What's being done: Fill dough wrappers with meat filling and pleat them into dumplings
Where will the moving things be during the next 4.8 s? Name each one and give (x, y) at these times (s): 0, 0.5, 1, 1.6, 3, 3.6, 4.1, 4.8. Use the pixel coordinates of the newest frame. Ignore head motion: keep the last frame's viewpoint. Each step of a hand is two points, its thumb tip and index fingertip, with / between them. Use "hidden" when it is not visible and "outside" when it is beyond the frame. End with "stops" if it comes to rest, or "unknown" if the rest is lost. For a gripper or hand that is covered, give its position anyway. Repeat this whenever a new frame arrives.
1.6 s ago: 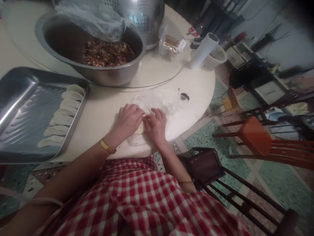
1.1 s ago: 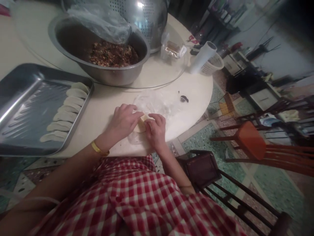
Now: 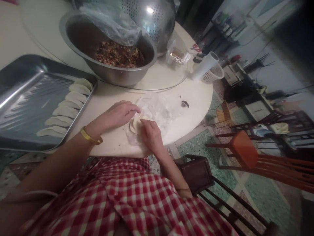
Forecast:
round dough wrapper: (139, 121) (142, 126) (140, 119) (127, 117) (119, 112) (116, 108) (117, 109) (113, 105)
metal spoon: (137, 40) (137, 40) (137, 40) (137, 40) (128, 40) (125, 47) (110, 44) (111, 33)
left hand: (136, 112)/(139, 115) (142, 123)/(142, 126) (134, 103)/(142, 112) (119, 102)/(133, 104) (110, 102)/(119, 99) (109, 99)/(118, 95) (110, 102)/(120, 95) (105, 98)/(114, 91)
right hand: (142, 128)/(138, 120) (146, 127)/(143, 125) (145, 113)/(145, 115) (130, 106)/(130, 108) (126, 19)/(126, 29) (123, 37)/(125, 45) (107, 40)/(109, 48) (120, 17)/(121, 25)

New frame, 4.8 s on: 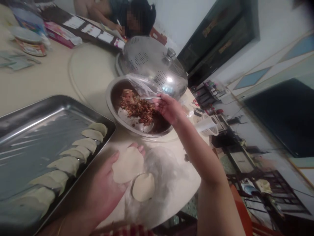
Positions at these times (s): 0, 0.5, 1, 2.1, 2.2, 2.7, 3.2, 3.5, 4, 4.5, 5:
metal spoon: (147, 98) (150, 164) (139, 187) (149, 181) (148, 180) (156, 170) (146, 177) (151, 175) (151, 174) (148, 187) (171, 118)
left hand: (122, 154)/(133, 146) (117, 147)/(134, 141) unknown
right hand: (159, 93)/(158, 97) (174, 171)/(164, 169) (149, 221)/(141, 210) (177, 195)/(168, 194) (175, 192)/(166, 191) (173, 180)/(166, 181) (163, 189)/(154, 187) (170, 189)/(163, 187) (171, 187)/(164, 186) (173, 203)/(166, 202) (184, 114)/(177, 114)

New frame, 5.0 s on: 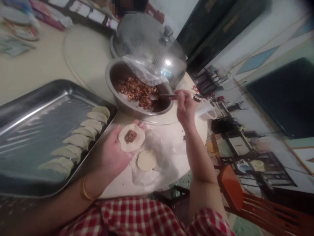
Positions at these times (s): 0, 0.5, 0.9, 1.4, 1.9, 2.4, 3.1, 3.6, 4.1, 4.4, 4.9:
round dough wrapper: (132, 138) (132, 140) (136, 142) (149, 157) (151, 163) (149, 167) (147, 161) (149, 159) (154, 163) (152, 169) (145, 158)
metal spoon: (168, 96) (158, 92) (161, 91) stops
left hand: (121, 127)/(135, 122) (122, 129)/(136, 124) (128, 129)/(143, 127) (147, 143)/(153, 138) (147, 147)/(156, 145) (142, 149)/(155, 143) (137, 144)/(159, 142) (142, 142)/(158, 141) (146, 147)/(161, 146) (146, 150)/(164, 147) (137, 143)/(160, 146)
right hand: (180, 90)/(174, 93) (160, 83)/(158, 88) (195, 108)/(190, 101) (199, 141)/(192, 139) (194, 150)/(186, 145) (153, 177)/(154, 155) (140, 205)/(141, 175) (189, 149)/(183, 145) (189, 162)/(177, 146) (158, 170)/(151, 155) (133, 196)/(135, 165)

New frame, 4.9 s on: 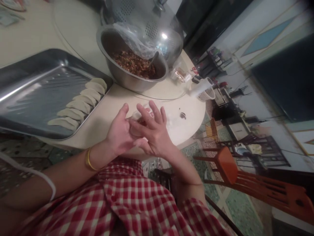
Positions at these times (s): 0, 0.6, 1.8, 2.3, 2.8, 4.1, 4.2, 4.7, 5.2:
left hand: (130, 105)/(151, 108) (121, 101)/(144, 102) (124, 102)/(146, 104) (128, 106)/(149, 107) (124, 102)/(147, 104) (127, 101)/(148, 107) (126, 100)/(147, 105) (130, 101)/(150, 106) (131, 102)/(150, 107)
right hand: (128, 144)/(129, 122) (136, 151)/(135, 132) (182, 120)/(177, 121) (130, 143)/(133, 122) (130, 148)/(132, 129) (156, 138)/(158, 126) (162, 134)/(165, 120) (183, 120)/(179, 117) (185, 128)/(178, 118)

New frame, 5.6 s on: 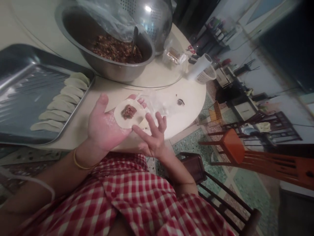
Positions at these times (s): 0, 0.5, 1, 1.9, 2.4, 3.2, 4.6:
round dough wrapper: (129, 113) (130, 115) (135, 121) (135, 129) (142, 127) (138, 125) (130, 122)
left hand: (108, 94)/(135, 96) (109, 95)/(135, 98) (123, 102)/(146, 104) (143, 131)/(148, 128) (141, 123)/(148, 112) (133, 119)/(139, 107) (125, 119)/(124, 121)
right hand: (131, 144)/(133, 125) (135, 140)/(132, 129) (143, 132)/(138, 128) (137, 137)/(137, 136) (139, 132)/(145, 117) (137, 129)/(135, 127) (129, 124)/(126, 119)

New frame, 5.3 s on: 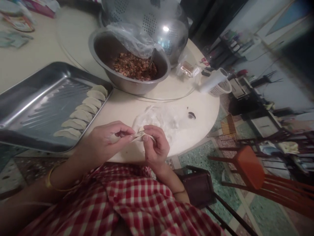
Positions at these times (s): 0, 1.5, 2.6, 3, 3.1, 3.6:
round dough wrapper: (140, 136) (135, 133) (133, 135) (135, 131) (133, 130) (140, 135)
left hand: (130, 136)/(132, 135) (132, 133)/(131, 135) (136, 133)/(137, 119) (135, 127)/(138, 121) (134, 125)/(137, 122) (131, 128)/(137, 125)
right hand: (146, 136)/(143, 133) (140, 135)/(134, 133) (144, 137)/(133, 130) (144, 139)/(133, 123) (144, 139)/(138, 118) (151, 129)/(139, 115)

